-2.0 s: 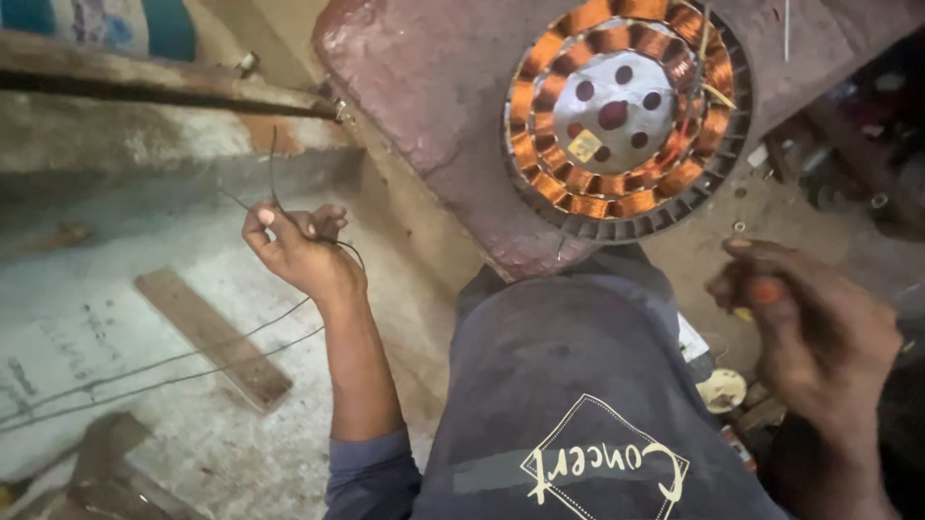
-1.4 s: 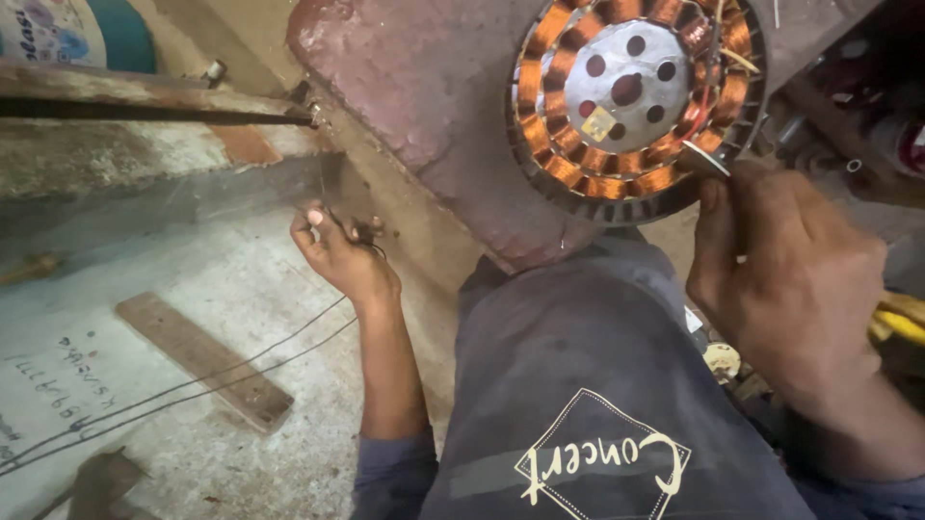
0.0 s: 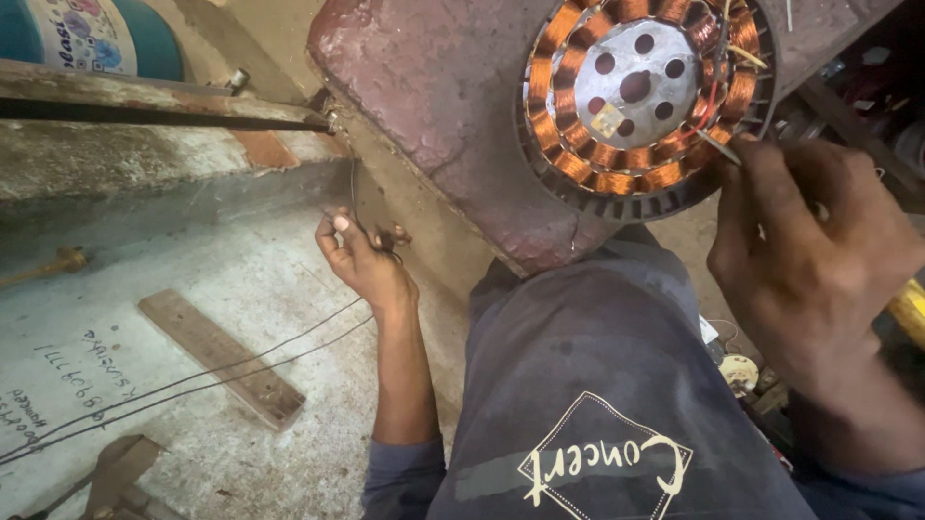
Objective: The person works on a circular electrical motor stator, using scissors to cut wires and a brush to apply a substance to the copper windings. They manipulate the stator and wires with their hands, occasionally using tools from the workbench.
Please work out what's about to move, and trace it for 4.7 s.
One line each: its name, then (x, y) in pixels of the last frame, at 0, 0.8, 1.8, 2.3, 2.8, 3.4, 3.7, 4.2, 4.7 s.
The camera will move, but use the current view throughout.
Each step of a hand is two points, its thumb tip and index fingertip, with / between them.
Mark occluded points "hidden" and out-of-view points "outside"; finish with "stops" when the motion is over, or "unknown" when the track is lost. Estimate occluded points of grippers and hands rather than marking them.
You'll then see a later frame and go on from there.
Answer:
yellow-handled scissors: (876, 274) (866, 284) (842, 114) outside stops
pair of thin black test wires: (340, 321) (341, 324) (333, 315) (421, 262) (372, 303) (400, 289) (400, 291) (407, 289) (408, 291)
left hand: (338, 220)/(346, 212) (337, 221)/(343, 213) (363, 240)/(363, 225) (564, 290)/(546, 269) (503, 260)/(498, 250) (527, 233)/(517, 239) (533, 235)/(520, 238) (544, 236)/(530, 242) (551, 240)/(536, 245)

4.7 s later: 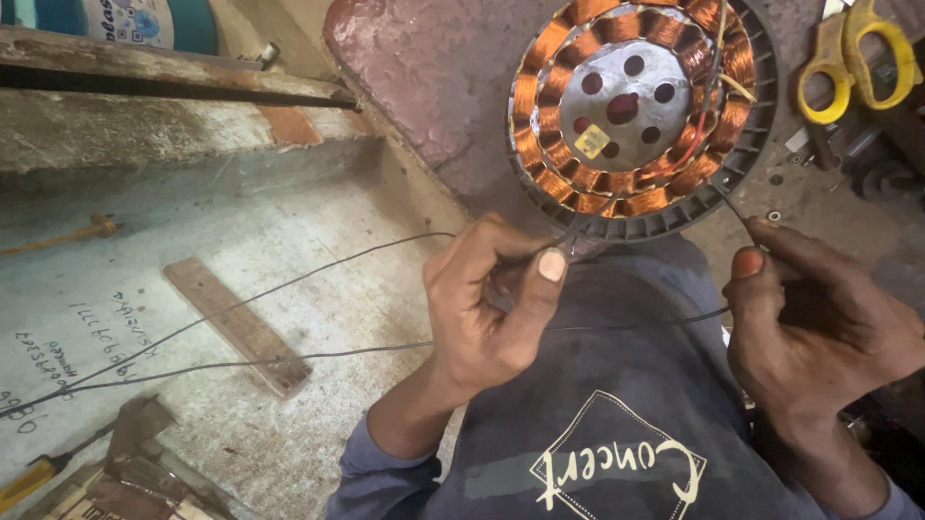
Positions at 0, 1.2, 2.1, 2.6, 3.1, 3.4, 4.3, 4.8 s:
pair of thin black test wires: (412, 292) (413, 283) (411, 298) (415, 295) (414, 282) (411, 283) (420, 286) (434, 284)
left hand: (555, 256)/(541, 258) (559, 263)/(546, 262) (558, 265)/(546, 268) (555, 262)/(541, 264) (593, 295)/(577, 288) (571, 281)/(556, 275) (592, 276)/(580, 258) (615, 266)/(619, 238)
right hand: (754, 250)/(763, 231) (794, 221)/(808, 194) (778, 268)/(780, 243) (774, 260)/(769, 241) (783, 234)/(801, 209) (789, 237)/(800, 213) (785, 236)/(788, 209) (786, 235)/(780, 212)

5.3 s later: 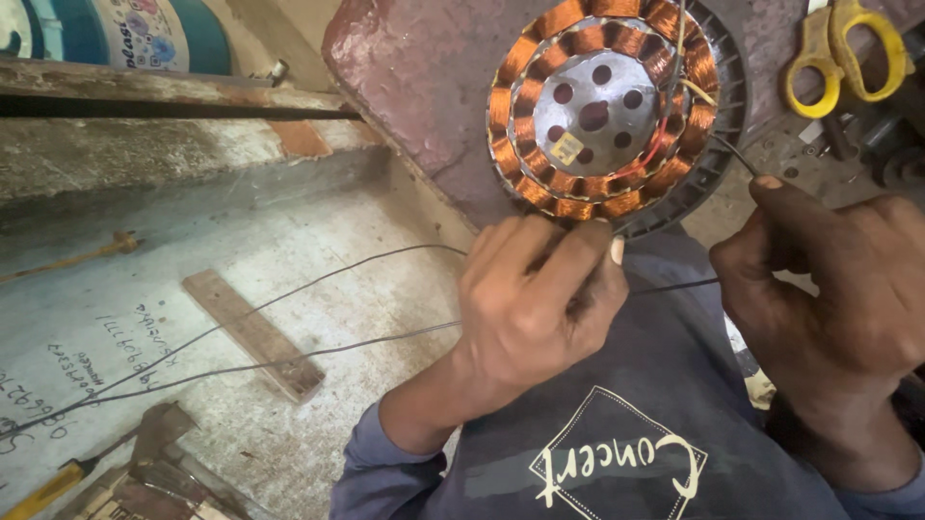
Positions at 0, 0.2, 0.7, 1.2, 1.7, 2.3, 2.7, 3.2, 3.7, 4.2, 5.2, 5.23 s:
copper-wound stator on black ribbed base: (604, 116) (604, 116) (604, 116) (604, 116) (606, 85) outside outside (631, 17) outside outside (641, 8) (641, 9)
pair of thin black test wires: (429, 286) (431, 291) (327, 333) (279, 352) outside stops
left hand: (610, 250)/(609, 229) (600, 269)/(595, 253) (465, 299)/(448, 289) (360, 250)/(358, 254) (432, 213)/(359, 190) (557, 110)/(554, 70) (537, 159)/(529, 115) (545, 169)/(537, 119) (569, 168)/(546, 115) (540, 142)/(544, 94) (529, 144)/(541, 92) (530, 144)/(540, 92)
right hand: (793, 225)/(769, 201) (795, 243)/(813, 209) (531, 335)/(551, 297) (604, 283)/(628, 278) (645, 182)/(656, 119) (630, 90)/(620, 46) (772, 53)/outside outside outside outside outside outside

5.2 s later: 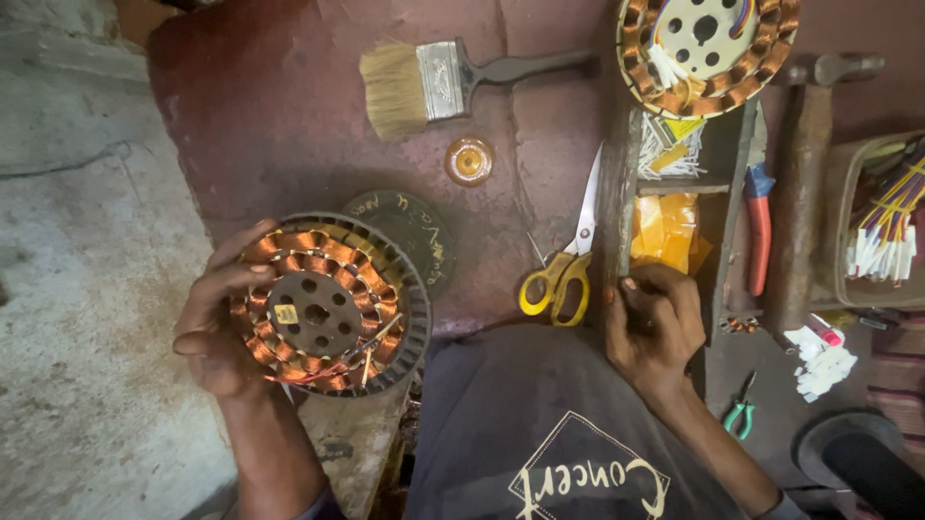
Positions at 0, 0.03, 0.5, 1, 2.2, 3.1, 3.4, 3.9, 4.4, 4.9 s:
copper-wound stator on black ribbed base: (321, 308) (321, 308) (323, 305) (322, 306) (326, 300) (314, 294) (217, 314) (188, 298) (234, 303) (246, 315)
left hand: (177, 346)/(266, 272) (178, 347)/(266, 272) (171, 343)/(272, 274) (160, 351)/(267, 275) (214, 353)/(279, 257) (187, 317)/(190, 245) (296, 416)/(225, 372) (284, 362)/(240, 352) (308, 353)/(288, 343) (324, 361)/(317, 350)
right hand: (614, 284)/(631, 290) (615, 284)/(632, 290) (614, 286)/(629, 295) (611, 287)/(628, 297) (619, 282)/(636, 289) (633, 287)/(633, 273) (594, 293)/(598, 280) (590, 274)/(596, 259) (612, 310)/(610, 304) (403, 354)/(386, 352)

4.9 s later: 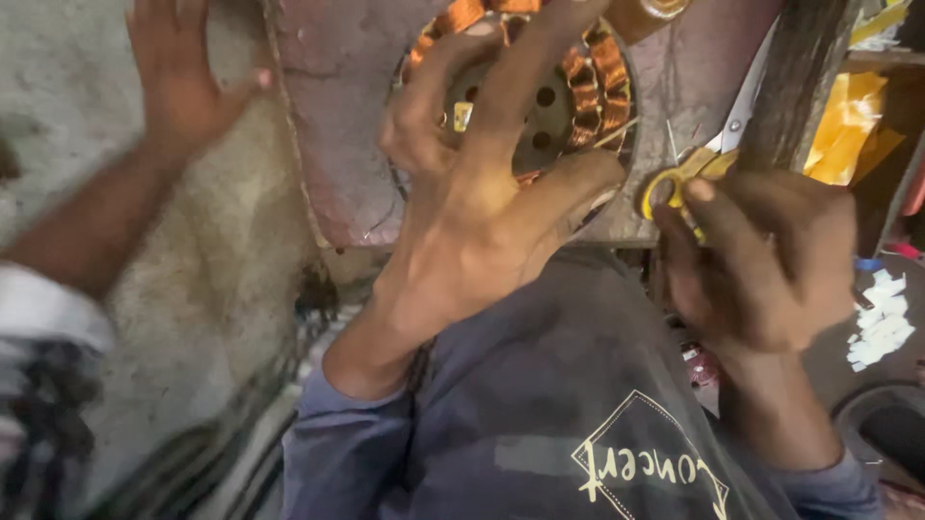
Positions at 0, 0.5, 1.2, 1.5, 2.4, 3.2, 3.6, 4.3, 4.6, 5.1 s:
copper-wound stator on black ribbed base: (517, 116) (491, 114) (495, 109) (511, 100) (525, 111) (525, 116) (524, 121) (527, 119) stops
left hand: (590, 200)/(603, 177) (600, 206)/(607, 183) (613, 207)/(614, 186) (610, 205)/(622, 187) (617, 213)/(635, 189) (633, 214)/(637, 194) (632, 216)/(633, 199) (634, 220)/(636, 202) (642, 219)/(639, 199) (631, 211)/(648, 191)
right hand: (672, 202)/(699, 183) (634, 204)/(631, 199) (629, 202)/(648, 193) (652, 203)/(667, 189) (636, 210)/(670, 203) (629, 215)/(658, 202) (669, 218)/(657, 205) (643, 228)/(666, 197) (645, 223)/(654, 211) (643, 217)/(673, 210)

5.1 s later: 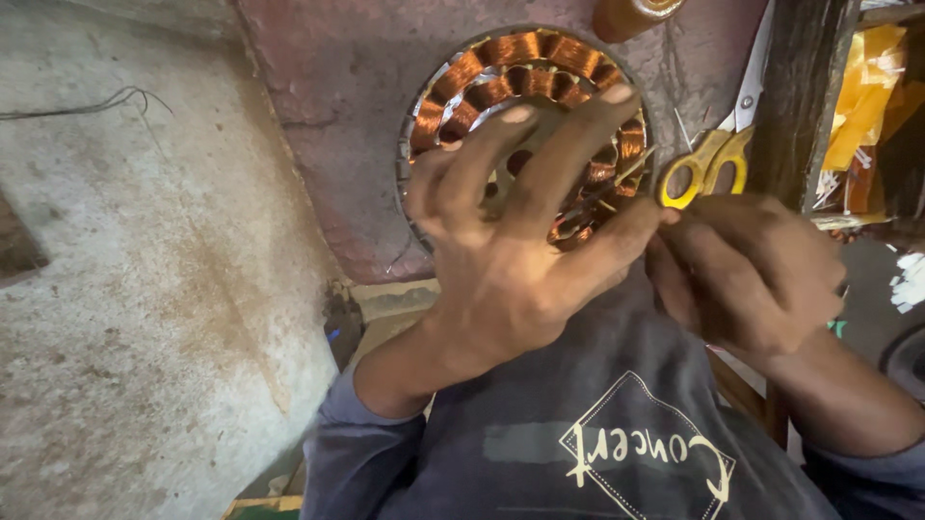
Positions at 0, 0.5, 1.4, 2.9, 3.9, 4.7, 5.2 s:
copper-wound stator on black ribbed base: (523, 149) (517, 152) (516, 151) (493, 147) (493, 147) (493, 147) (486, 152)
left hand: (638, 227)/(650, 205) (641, 230)/(650, 208) (647, 236)/(644, 212) (439, 280)/(403, 236) (508, 278)/(488, 272) (487, 283)/(377, 171) (510, 277)/(472, 30)
right hand: (654, 225)/(682, 214) (656, 227)/(684, 219) (649, 235)/(665, 216) (699, 213)/(683, 210) (599, 235)/(604, 231) (611, 230)/(615, 227) (637, 201)/(640, 198)

